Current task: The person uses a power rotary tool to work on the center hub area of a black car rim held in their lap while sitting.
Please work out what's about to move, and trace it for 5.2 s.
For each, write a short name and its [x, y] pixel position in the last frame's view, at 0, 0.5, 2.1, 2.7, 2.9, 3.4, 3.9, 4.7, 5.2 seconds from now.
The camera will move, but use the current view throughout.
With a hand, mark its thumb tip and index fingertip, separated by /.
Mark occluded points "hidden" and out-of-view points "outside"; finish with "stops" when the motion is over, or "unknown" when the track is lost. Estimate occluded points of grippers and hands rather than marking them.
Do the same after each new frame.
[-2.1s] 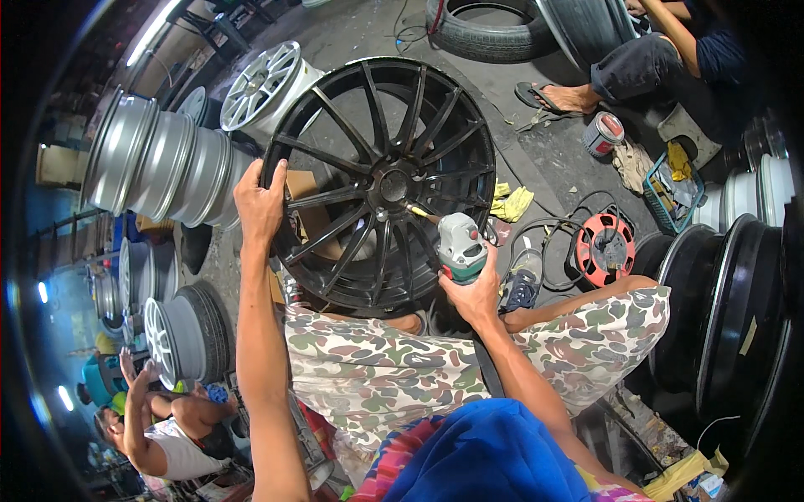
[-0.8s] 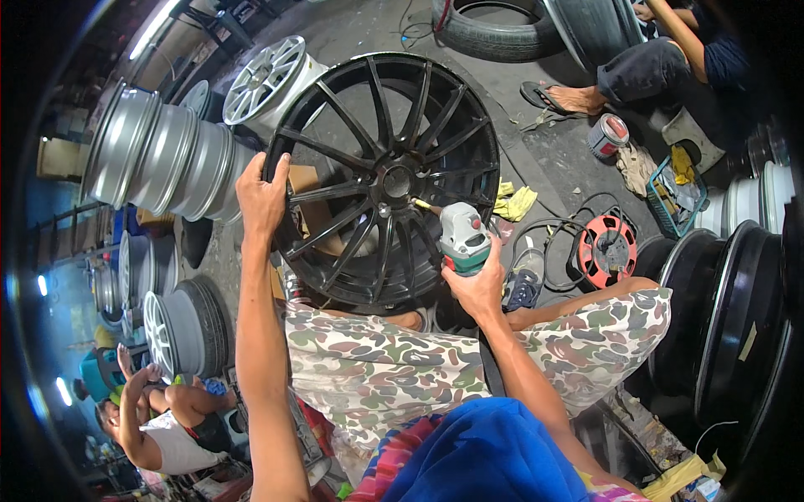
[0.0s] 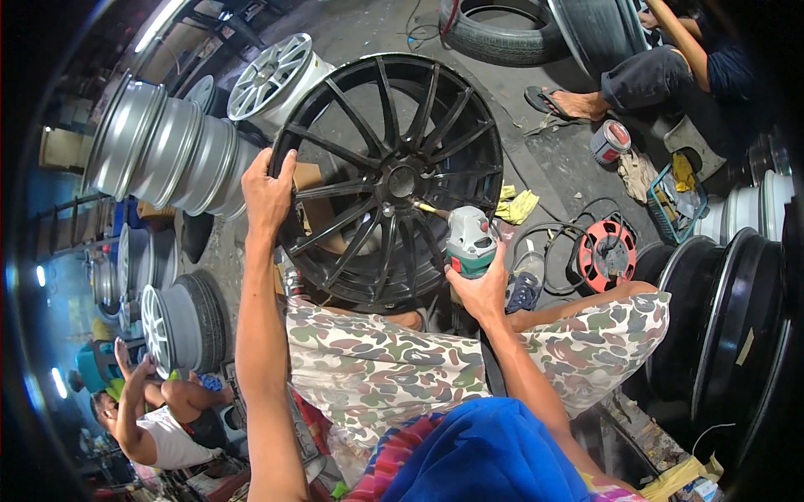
black multi-spoke car rim: [400, 182] [400, 182] [401, 177] [399, 177] [400, 177] [399, 178] [400, 179] [406, 163] [416, 164]
gray and green rotary tool: [471, 242] [473, 240] [482, 232] [480, 229] [481, 233] [479, 230] [478, 233] [529, 233] [535, 229]
left hand: [292, 152]/[279, 166] [294, 152]/[281, 166] [307, 142]/[293, 150] [305, 143]/[290, 152] [306, 143]/[291, 153] [304, 145]/[289, 156] [304, 146]/[289, 157] [322, 124]/[294, 137] [366, 241]/[362, 251]
right hand: [451, 266]/[486, 235] [452, 264]/[488, 234] [461, 258]/[494, 231] [459, 257]/[494, 225] [460, 260]/[493, 228] [458, 258]/[493, 228] [460, 260]/[493, 228] [496, 253]/[537, 229] [503, 244]/[543, 224]

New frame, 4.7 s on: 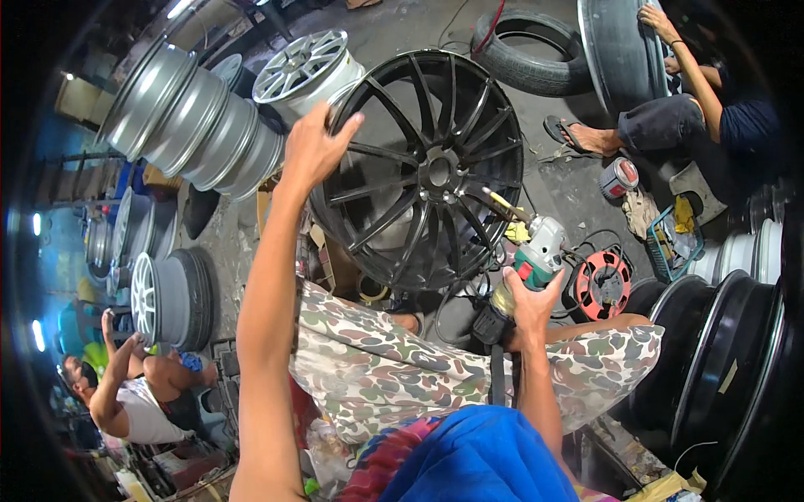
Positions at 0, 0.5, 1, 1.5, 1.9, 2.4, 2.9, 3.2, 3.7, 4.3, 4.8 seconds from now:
black multi-spoke car rim: [433, 171] [443, 173] [426, 195] [429, 175] [433, 179] [431, 181] [428, 182] [428, 182] [428, 183] [430, 184] [424, 181]
gray and green rotary tool: [538, 255] [544, 251] [539, 252] [502, 251] [478, 246] [474, 247] [475, 245] [475, 249] [475, 246] [472, 248] [491, 254]
left hand: [360, 118]/[328, 127] [384, 240]/[378, 250] [330, 168]/[307, 172] [368, 91]/[342, 95] [378, 95]/[352, 100] [374, 99]/[352, 101] [372, 101]/[350, 104] [372, 101]/[349, 106] [372, 102]/[352, 102] [373, 104]/[354, 103] [358, 103]/[341, 103]
right hand: [505, 269]/[545, 252] [513, 261]/[551, 248] [510, 267]/[543, 250] [476, 276]/[513, 249] [459, 275]/[497, 238] [454, 273]/[490, 239] [455, 275]/[492, 237] [454, 278]/[491, 243] [455, 276]/[493, 239] [452, 275]/[488, 243] [462, 280]/[500, 250]

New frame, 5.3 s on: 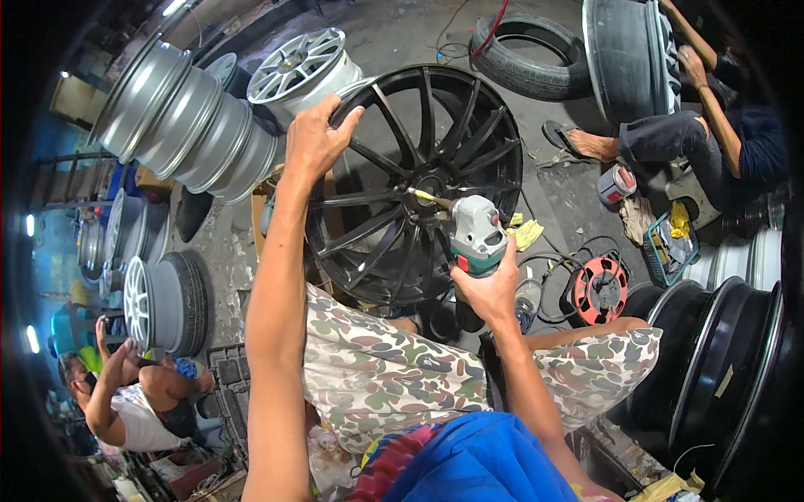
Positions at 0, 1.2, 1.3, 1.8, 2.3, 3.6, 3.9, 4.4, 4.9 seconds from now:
gray and green rotary tool: [479, 235] [490, 256] [484, 251] [480, 249] [479, 251] [473, 256] stops
left hand: [361, 111]/[343, 111] [334, 122]/[321, 116] [333, 124]/[318, 121] [333, 125]/[319, 121] [334, 125]/[321, 119] [325, 126]/[313, 122] [324, 126]/[313, 122] [321, 127]/[312, 119] [316, 128]/[305, 119]
right hand: [454, 266]/[492, 230] [467, 280]/[507, 251] [463, 276]/[500, 245] [460, 274]/[494, 244] [460, 275]/[496, 245] [452, 281]/[488, 252] stops

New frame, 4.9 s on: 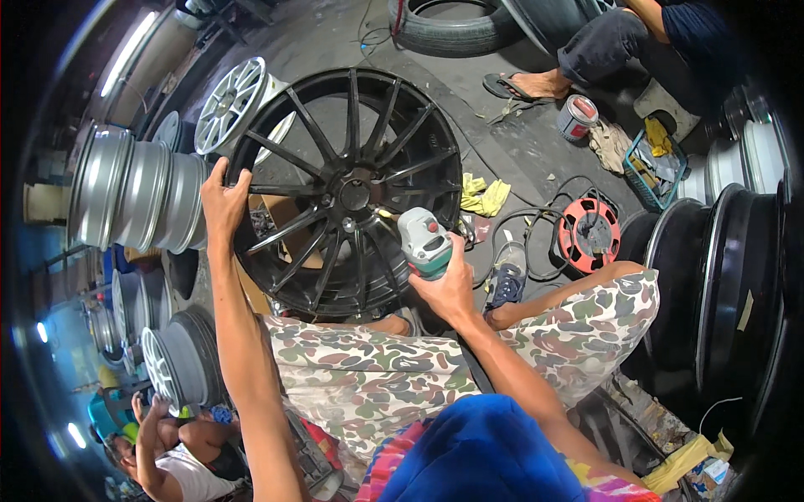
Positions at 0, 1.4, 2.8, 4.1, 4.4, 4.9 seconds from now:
gray and green rotary tool: [426, 242] [427, 234] [444, 238] [418, 236] [422, 236] [431, 235]

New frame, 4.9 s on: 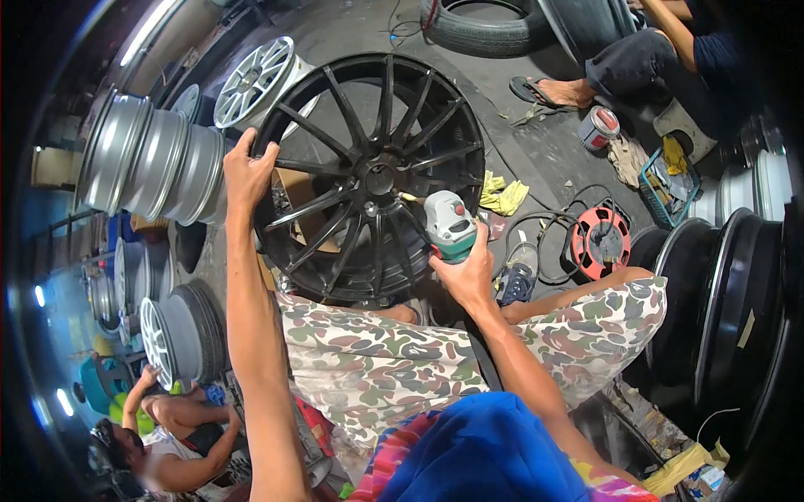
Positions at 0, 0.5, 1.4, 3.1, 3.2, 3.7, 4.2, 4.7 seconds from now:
black multi-spoke car rim: [377, 179] [377, 180] [378, 179] [376, 179] [376, 180] [376, 180] [377, 179] [359, 179]
left hand: [272, 141]/[261, 140] [272, 144]/[262, 139] [278, 142]/[267, 139] [274, 142]/[264, 139] [274, 143]/[264, 142] [277, 144]/[266, 141] [275, 141]/[263, 138] [248, 153]/[238, 153]

